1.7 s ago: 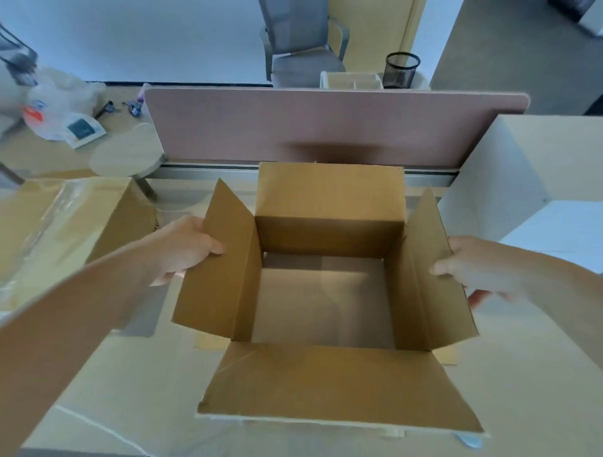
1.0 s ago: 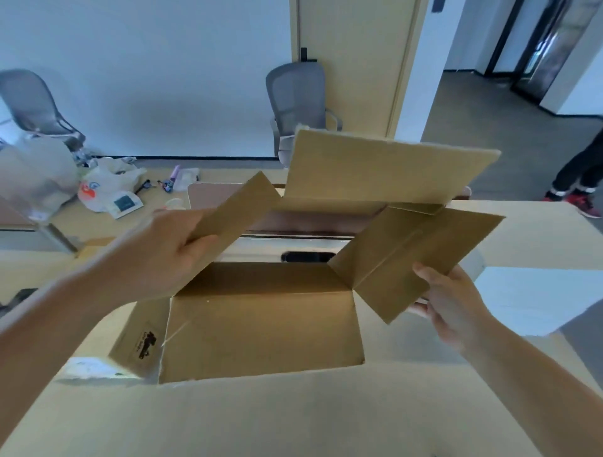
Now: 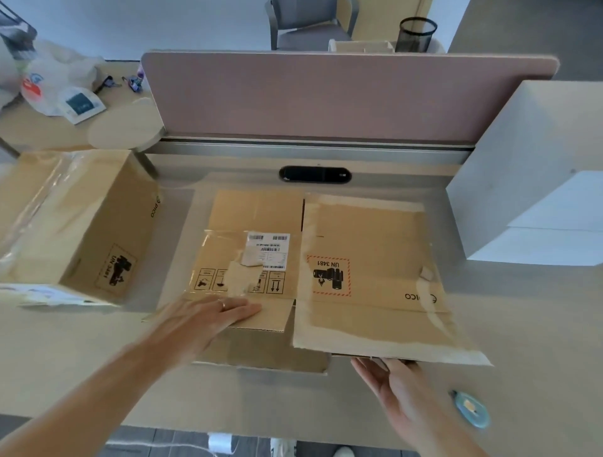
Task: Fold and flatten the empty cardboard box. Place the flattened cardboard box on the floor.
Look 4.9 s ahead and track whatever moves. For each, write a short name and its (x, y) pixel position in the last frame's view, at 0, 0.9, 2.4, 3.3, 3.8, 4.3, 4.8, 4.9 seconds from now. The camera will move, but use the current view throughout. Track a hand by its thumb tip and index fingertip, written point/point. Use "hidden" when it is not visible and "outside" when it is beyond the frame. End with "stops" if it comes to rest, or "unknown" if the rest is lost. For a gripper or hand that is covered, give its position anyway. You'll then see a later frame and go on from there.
open brown cardboard box with loose flaps: (316, 278) (317, 280) (312, 268) (309, 270) (293, 214) outside hidden hidden
left hand: (212, 339)/(259, 303) (243, 232)/(206, 229) (261, 293)/(252, 257) (211, 252)/(198, 216) (130, 202)/(86, 138) unknown
right hand: (373, 351)/(373, 332) (389, 234)/(422, 233) (339, 320)/(350, 276) (399, 255)/(413, 218) (464, 189)/(496, 109) (383, 232)/outside unknown

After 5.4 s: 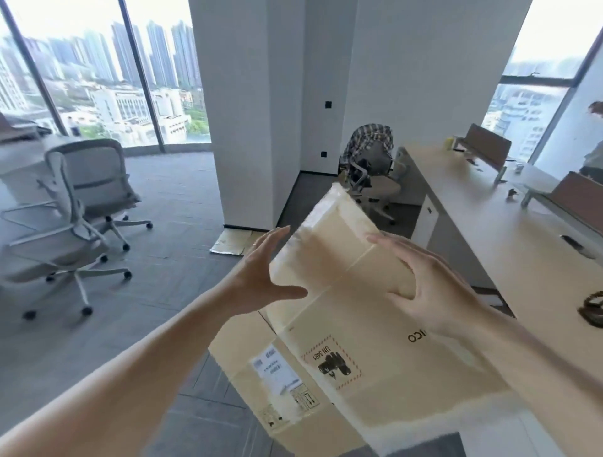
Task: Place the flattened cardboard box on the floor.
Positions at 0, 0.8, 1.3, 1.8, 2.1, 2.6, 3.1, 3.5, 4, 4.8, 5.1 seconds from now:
open brown cardboard box with loose flaps: (344, 344) (250, 186) (230, 149) (230, 137) (226, 138) (227, 151) (229, 179) (233, 214) (238, 240) stops
left hand: (306, 292)/(289, 225) (207, 162)/(207, 162) (196, 131)/(196, 133) (198, 126)/(196, 126) (211, 130)/(209, 121) (215, 147)/(215, 145) (215, 170)/(215, 172) (212, 204)/(214, 205) (217, 232)/(216, 232) (221, 234)/(220, 231) (222, 235)/(219, 234)
right hand: (381, 298)/(368, 235) (304, 180)/(307, 172) (265, 142)/(268, 143) (251, 129)/(251, 127) (242, 130)/(241, 128) (240, 148)/(250, 146) (248, 193)/(261, 199) (259, 218)/(266, 219) (263, 240)/(270, 236) stops

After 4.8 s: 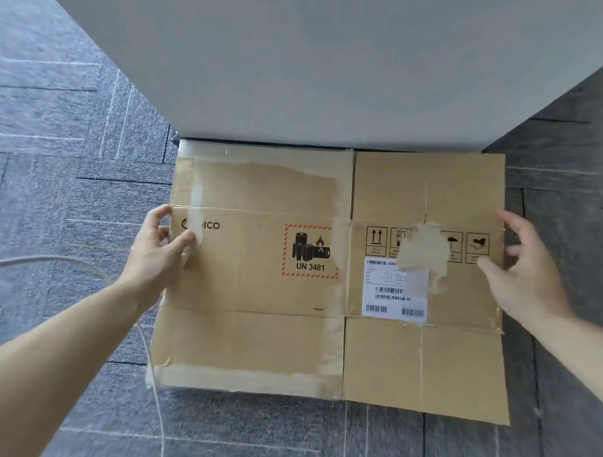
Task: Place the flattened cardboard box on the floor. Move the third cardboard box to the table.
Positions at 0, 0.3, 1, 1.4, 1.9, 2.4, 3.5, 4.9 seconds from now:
left hand: (191, 232)/(177, 204) (196, 231)/(178, 215) (218, 247)/(190, 234) (246, 251)/(214, 198) (306, 277)/(296, 200) unknown
right hand: (479, 257)/(497, 208) (447, 257)/(471, 213) (455, 263)/(478, 223) (417, 278)/(467, 217) (382, 326)/(405, 225) unknown

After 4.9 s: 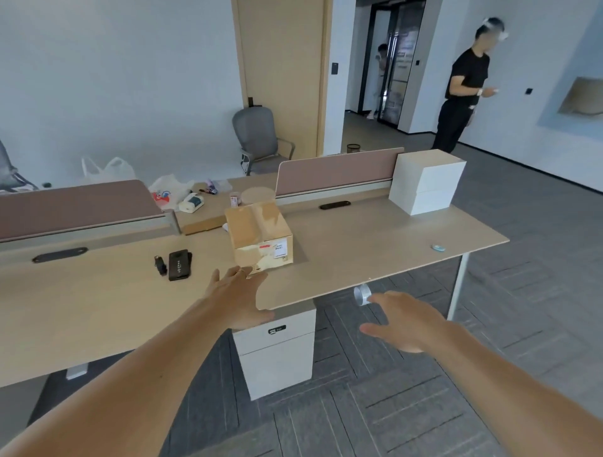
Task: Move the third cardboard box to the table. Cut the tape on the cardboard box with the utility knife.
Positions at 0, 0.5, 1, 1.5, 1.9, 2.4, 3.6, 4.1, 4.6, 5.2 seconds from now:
taped brown cardboard box: (259, 236) (259, 236) (259, 236) (259, 236) (261, 235) (266, 241) (342, 213) (359, 225) stops
left hand: (274, 310)/(266, 267) (299, 220)/(289, 198) (280, 195)/(271, 181) (275, 216)/(252, 204) (268, 245)/(250, 222) (245, 250)/(236, 225) (331, 206)/(313, 195) (352, 217)/(333, 205) (355, 216)/(332, 208) (381, 210)/(368, 204)
right hand: (360, 324)/(368, 294) (358, 221)/(361, 210) (327, 186)/(328, 182) (289, 192)/(283, 188) (262, 206)/(253, 202) (278, 216)/(268, 205) (355, 202)/(356, 186) (376, 213)/(376, 198) (377, 215)/(377, 199) (429, 238)/(428, 232)

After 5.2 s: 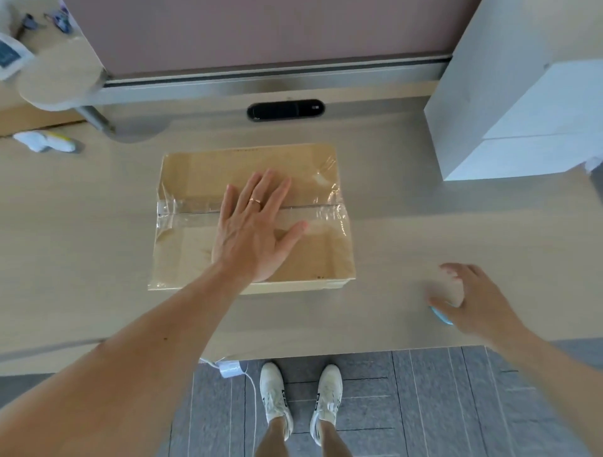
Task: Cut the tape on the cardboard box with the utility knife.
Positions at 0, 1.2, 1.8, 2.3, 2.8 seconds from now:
taped brown cardboard box: (253, 217) (257, 216) (261, 217) (269, 211) (266, 213)
small light blue utility knife: (442, 315) (381, 202) (366, 194) (364, 190) (357, 192)
left hand: (302, 218)/(285, 177) (299, 206)/(289, 183) (345, 168)/(339, 172) (378, 156)/(338, 170) (378, 155)/(337, 168)
right hand: (427, 301)/(441, 271) (373, 201)/(369, 208) (363, 192)/(360, 194) (362, 189)/(357, 192) (354, 191)/(349, 198)

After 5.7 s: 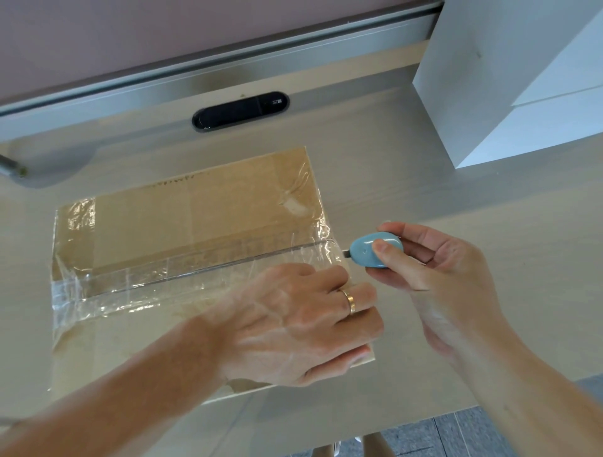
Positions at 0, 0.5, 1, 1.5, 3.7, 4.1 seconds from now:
small light blue utility knife: (375, 250) (369, 265) (398, 246) (371, 272) (362, 249) (365, 256)
right hand: (375, 246)/(382, 230) (366, 258)/(364, 258) (398, 235)/(395, 237) (367, 260)/(369, 263) (352, 255)/(350, 236) (353, 264)/(352, 248)

